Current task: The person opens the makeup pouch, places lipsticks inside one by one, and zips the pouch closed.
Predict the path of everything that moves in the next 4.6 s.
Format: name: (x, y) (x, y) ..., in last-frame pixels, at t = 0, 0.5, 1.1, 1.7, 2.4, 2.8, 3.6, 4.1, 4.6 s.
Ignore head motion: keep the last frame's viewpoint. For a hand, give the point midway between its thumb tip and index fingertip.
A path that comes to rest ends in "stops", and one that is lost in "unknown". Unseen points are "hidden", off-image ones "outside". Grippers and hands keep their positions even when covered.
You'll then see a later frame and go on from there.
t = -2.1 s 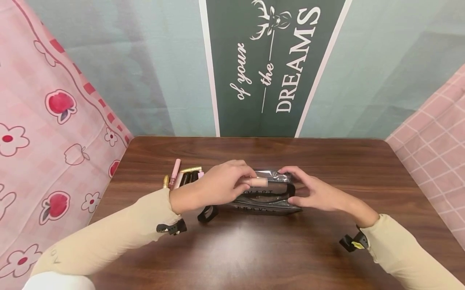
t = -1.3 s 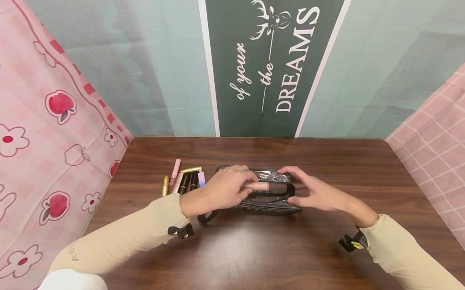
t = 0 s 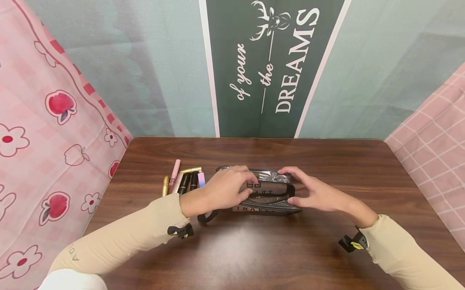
left hand: (260, 189) (258, 187) (240, 180) (212, 177) (186, 180) (174, 180) (167, 187) (164, 185) (159, 184)

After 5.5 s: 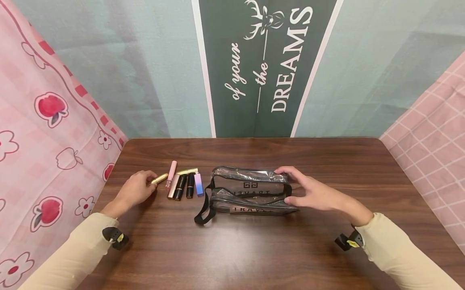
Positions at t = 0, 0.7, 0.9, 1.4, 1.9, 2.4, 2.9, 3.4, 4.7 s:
rounded gold lipstick: (159, 179) (157, 178) (156, 173) (153, 167) (154, 163) (156, 156) (167, 158) (179, 159) (221, 176)
left hand: (157, 183) (154, 180) (153, 176) (151, 169) (150, 165) (153, 158) (163, 159) (175, 161) (221, 179)

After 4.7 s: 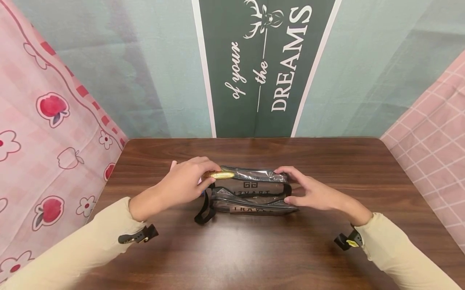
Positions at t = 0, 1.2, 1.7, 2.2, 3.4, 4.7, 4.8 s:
rounded gold lipstick: (222, 175) (250, 184) (250, 184) (255, 196) stops
left hand: (222, 177) (251, 185) (251, 185) (252, 186) (241, 181) (187, 168) (183, 167)

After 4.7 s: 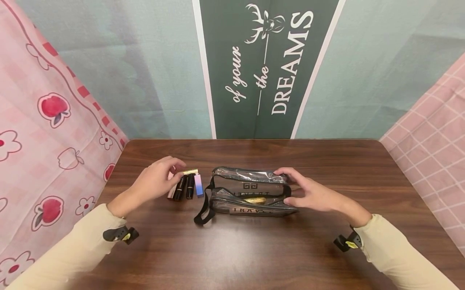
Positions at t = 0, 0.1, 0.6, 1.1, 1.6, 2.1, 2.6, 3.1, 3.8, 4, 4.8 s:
left hand: (186, 171) (182, 169) (170, 174) (171, 180) (172, 179) (169, 178) (170, 179) (170, 178) (170, 178) (169, 178) (164, 172)

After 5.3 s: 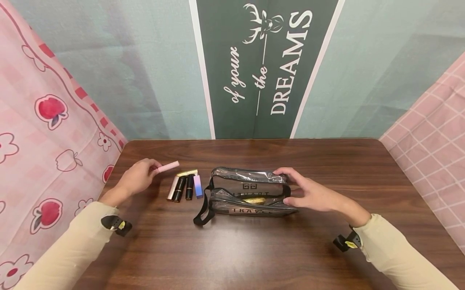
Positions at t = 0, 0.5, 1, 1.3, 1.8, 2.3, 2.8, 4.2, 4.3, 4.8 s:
long pink lip gloss tube: (166, 168) (168, 164) (176, 163) (181, 164) (186, 165) (188, 167) (194, 168) (243, 180) (246, 181) (251, 184)
left hand: (160, 171) (161, 167) (169, 166) (174, 167) (178, 167) (182, 168) (187, 169) (237, 181) (240, 182) (246, 184)

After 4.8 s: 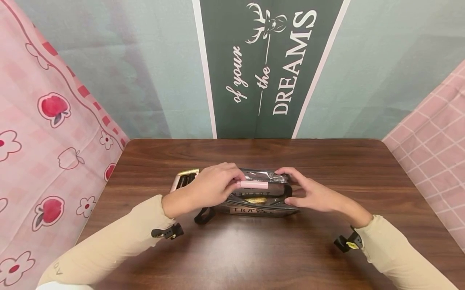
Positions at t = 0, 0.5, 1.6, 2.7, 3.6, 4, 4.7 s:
long pink lip gloss tube: (252, 184) (252, 187) (248, 197) stops
left hand: (247, 185) (248, 185) (238, 180) (190, 169) (174, 186) stops

